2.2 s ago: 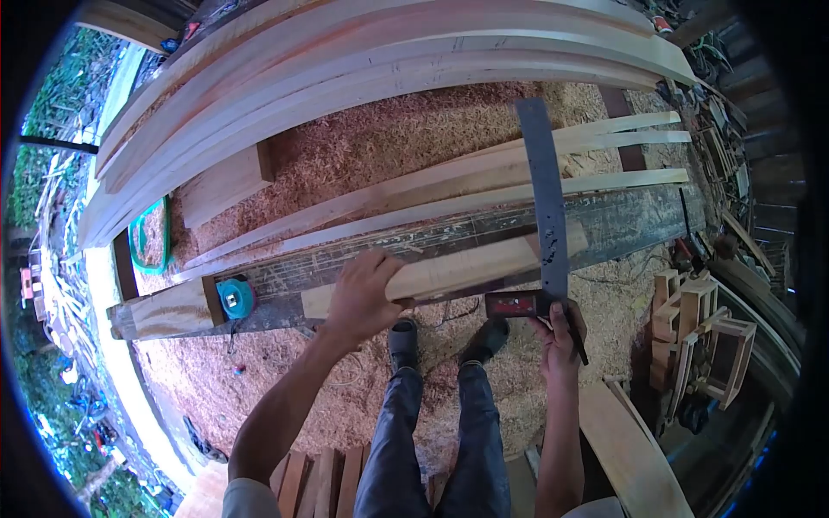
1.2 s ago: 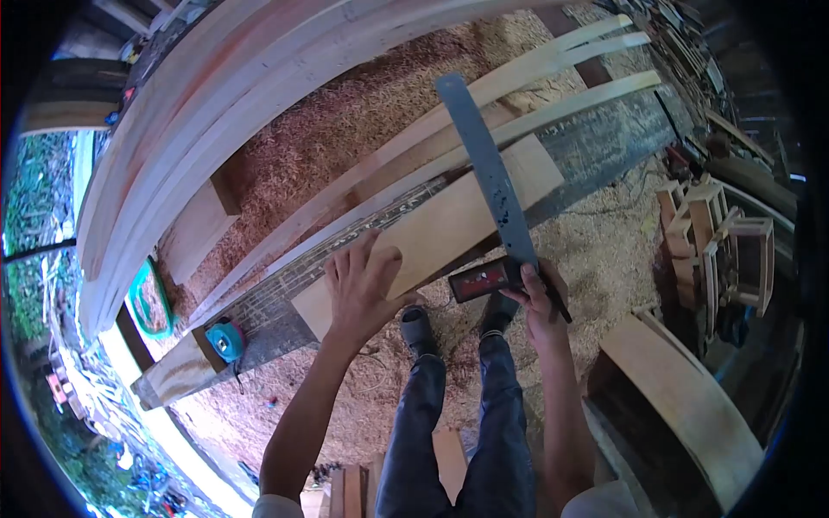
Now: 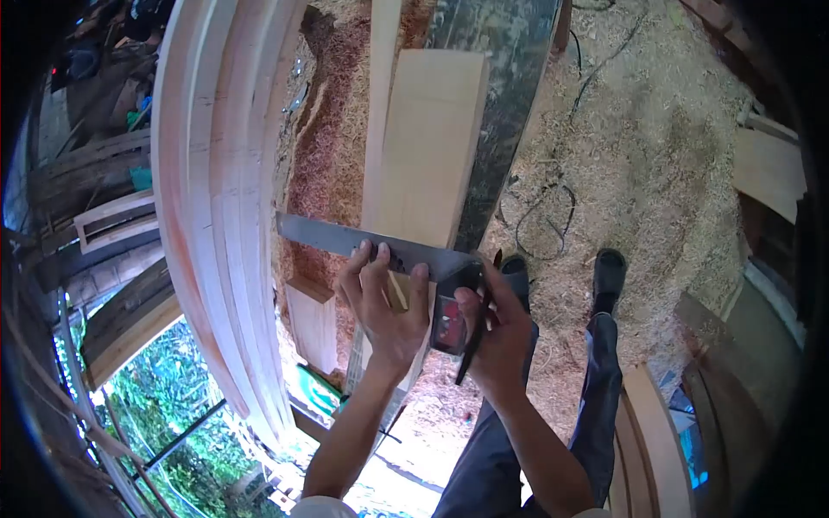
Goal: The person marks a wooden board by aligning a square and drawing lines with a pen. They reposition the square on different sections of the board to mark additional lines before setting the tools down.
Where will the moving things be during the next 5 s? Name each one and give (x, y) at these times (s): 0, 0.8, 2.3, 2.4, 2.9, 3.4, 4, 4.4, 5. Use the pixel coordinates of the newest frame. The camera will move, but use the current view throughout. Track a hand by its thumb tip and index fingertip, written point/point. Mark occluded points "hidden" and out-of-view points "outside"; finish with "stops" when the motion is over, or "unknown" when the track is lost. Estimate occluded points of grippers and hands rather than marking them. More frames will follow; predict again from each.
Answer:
steel try square with red and black handle: (389, 253) (391, 293) (386, 291) (386, 290) (382, 287) (367, 279) (366, 278) (372, 284) (387, 291)
black pen: (478, 324) (461, 370) (470, 371) (471, 370) (468, 375) (456, 276) (441, 283) (532, 330) (499, 358)
left hand: (412, 271)/(384, 250) (436, 333)/(382, 284) unknown
right hand: (458, 293)/(474, 257) (446, 336)/(460, 312) (448, 333)/(461, 308) (447, 332)/(462, 307) (438, 350)/(451, 322) (417, 283)/(427, 285) (401, 285)/(416, 280) (491, 314)/(488, 301) (452, 344)/(470, 313)

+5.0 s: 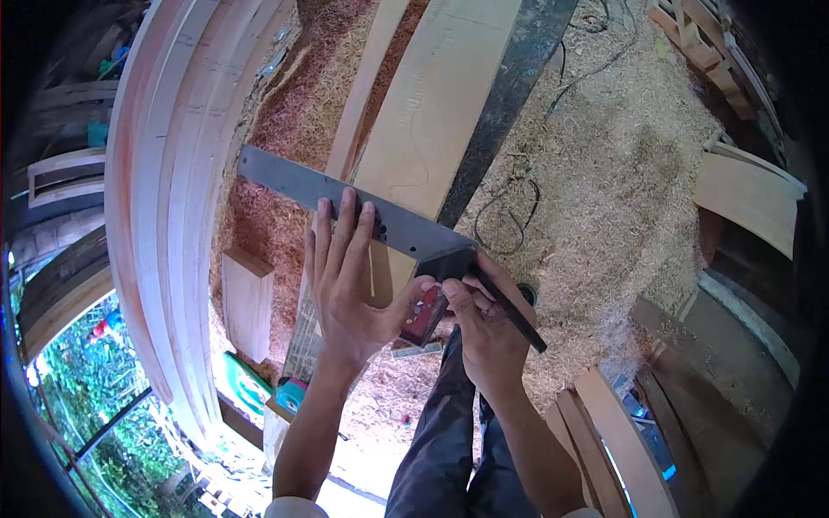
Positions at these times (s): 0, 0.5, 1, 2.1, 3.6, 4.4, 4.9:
steel try square with red and black handle: (373, 216) (375, 205) (373, 204) (365, 198) (351, 198) (355, 251) (380, 224)
black pen: (505, 307) (507, 293) (508, 292) (512, 296) (490, 173) (459, 331) (469, 314)
left hand: (427, 275)/(368, 205) (427, 267)/(368, 194) (421, 260)/(370, 194) (421, 268)/(368, 196) (423, 271)/(369, 196) (415, 312)/(359, 250) (431, 285)/(373, 214)
right hand: (451, 286)/(467, 256) (447, 277)/(469, 243) (449, 273)/(464, 248) (451, 267)/(462, 251) (432, 194)/(429, 185) (433, 309)/(440, 294) (443, 286)/(453, 263)

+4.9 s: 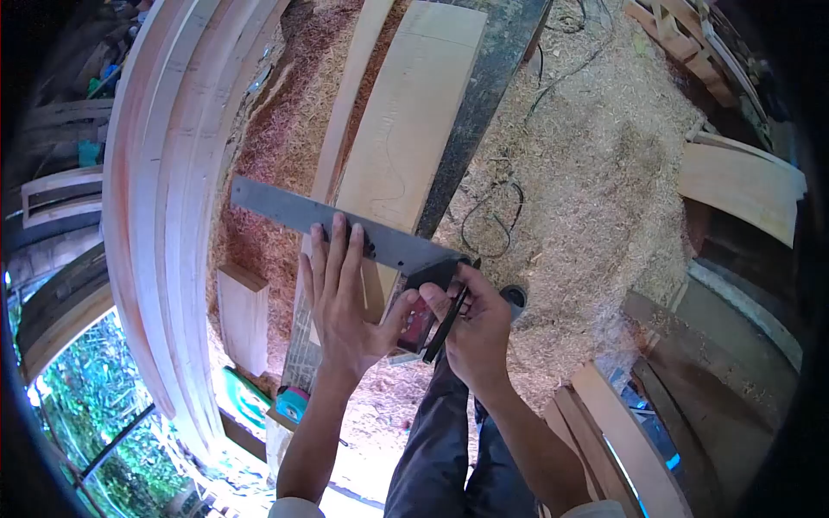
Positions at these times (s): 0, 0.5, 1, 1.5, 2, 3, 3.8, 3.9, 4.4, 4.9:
steel try square with red and black handle: (363, 236) (370, 190) (366, 185) (365, 186) (362, 181) (352, 179) (354, 182) (351, 180) (342, 176) (345, 176)
black pen: (451, 315) (461, 269) (457, 265) (457, 267) (454, 265) (465, 266) (549, 222) (538, 188) (458, 121) (499, 139)
left hand: (413, 289)/(356, 226) (424, 244)/(361, 181) (417, 239)/(356, 178) unknown
right hand: (425, 290)/(433, 268) (438, 239)/(444, 222) (434, 234)/(439, 216) (434, 237)/(438, 218) (429, 235)/(434, 217) (430, 226)/(440, 221) (538, 182)/(511, 161) (505, 152)/(484, 137) (407, 156)/(407, 152) (449, 174)/(443, 167)

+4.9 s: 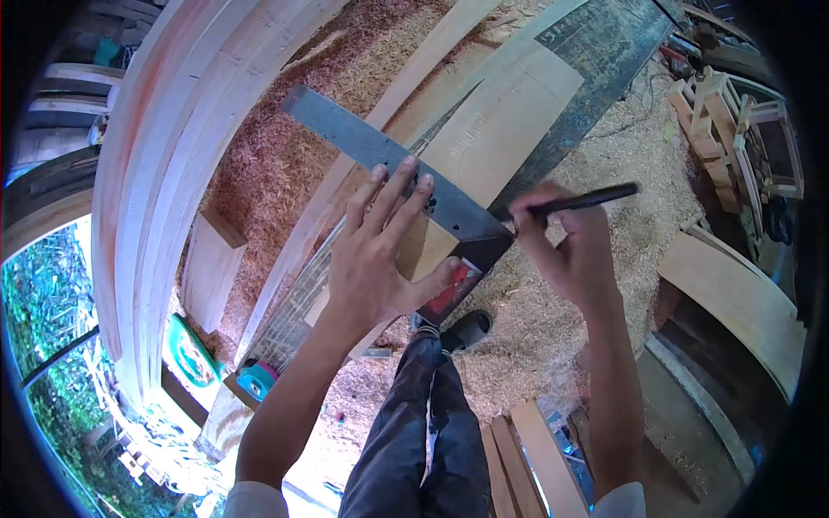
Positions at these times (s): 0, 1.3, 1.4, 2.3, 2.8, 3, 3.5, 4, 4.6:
steel try square with red and black handle: (414, 176) (433, 180) (432, 180) (422, 170) (425, 171) (424, 171) (420, 168) (416, 164) (421, 170)
black pen: (573, 203) (523, 293) (522, 293) (545, 282) (522, 293) (582, 256) (558, 168) (553, 169) (577, 273)
left hand: (444, 262)/(425, 181) (457, 253)/(435, 172) stops
right hand: (520, 215)/(516, 207) (493, 250)/(496, 235) (491, 250)/(496, 236) (523, 239)/(530, 220) (499, 266)/(518, 234) (559, 243)/(560, 221) (501, 174)/(489, 170) (499, 172)/(486, 167) (527, 244)/(523, 235)

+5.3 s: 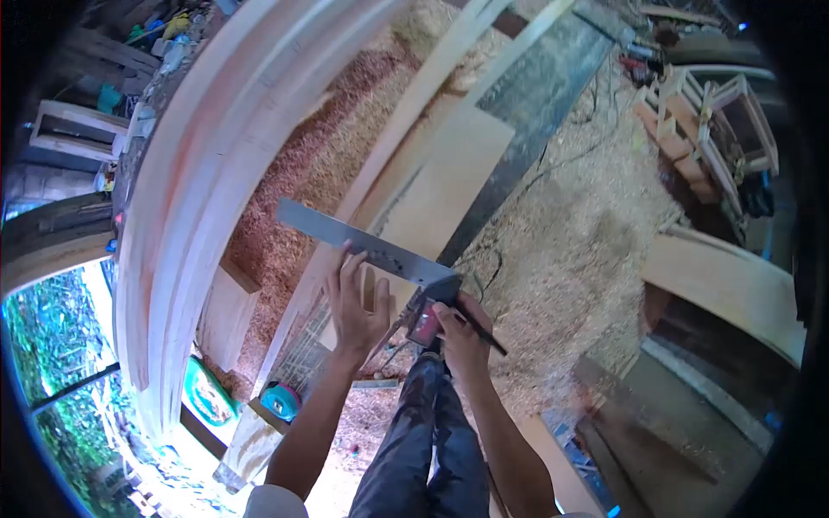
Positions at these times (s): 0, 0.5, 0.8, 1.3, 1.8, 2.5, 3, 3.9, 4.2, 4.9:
short pale wooden board: (417, 228) (417, 228) (417, 228) (409, 248) (399, 258) stops
steel try square with red and black handle: (382, 254) (432, 165) (412, 194) (408, 186) (424, 199) (339, 341) (339, 337) stops
black pen: (481, 329) (530, 238) (520, 246) (521, 226) (515, 230) (417, 396) (422, 389) (429, 387) stops
left hand: (394, 285)/(372, 251) (416, 294)/(370, 249) (415, 293)/(370, 249) (366, 353)/(316, 322) (355, 356)/(322, 330) (360, 359)/(330, 340) (355, 348)/(325, 330) (345, 340)/(323, 323) stops
right hand: (435, 309)/(445, 295) (486, 229)/(500, 222) (477, 240)/(485, 236) (475, 233)/(478, 229) (465, 238)/(466, 232) (376, 386)/(376, 380) (384, 376)/(389, 357) stops

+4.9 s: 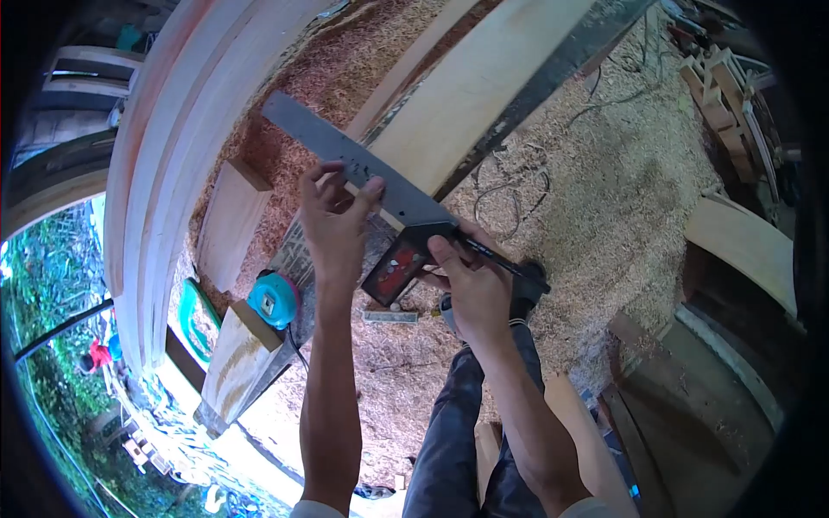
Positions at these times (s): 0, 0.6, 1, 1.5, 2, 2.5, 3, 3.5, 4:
steel try square with red and black handle: (372, 175) (379, 177) (376, 175) (369, 169) (359, 168) (354, 166) (356, 165) (358, 166) (359, 171)
black pen: (503, 262) (494, 272) (495, 267) (502, 264) (509, 263) (522, 133) (420, 100) (472, 143) (485, 276)
left hand: (382, 182)/(348, 164) (384, 183)/(340, 163) (380, 181)/(337, 163) (380, 185)/(342, 166) (377, 180)/(333, 175) (376, 184)/(343, 163) (375, 184)/(350, 163) (378, 185)/(352, 163) (379, 197)/(326, 185)
right hand: (437, 238)/(443, 220) (438, 237)/(438, 222) (439, 235)/(439, 218) (436, 234)/(441, 218) (437, 237)/(445, 226) (468, 150)/(456, 149) (376, 132)/(381, 133) (421, 177)/(426, 176) (422, 253)/(421, 243)

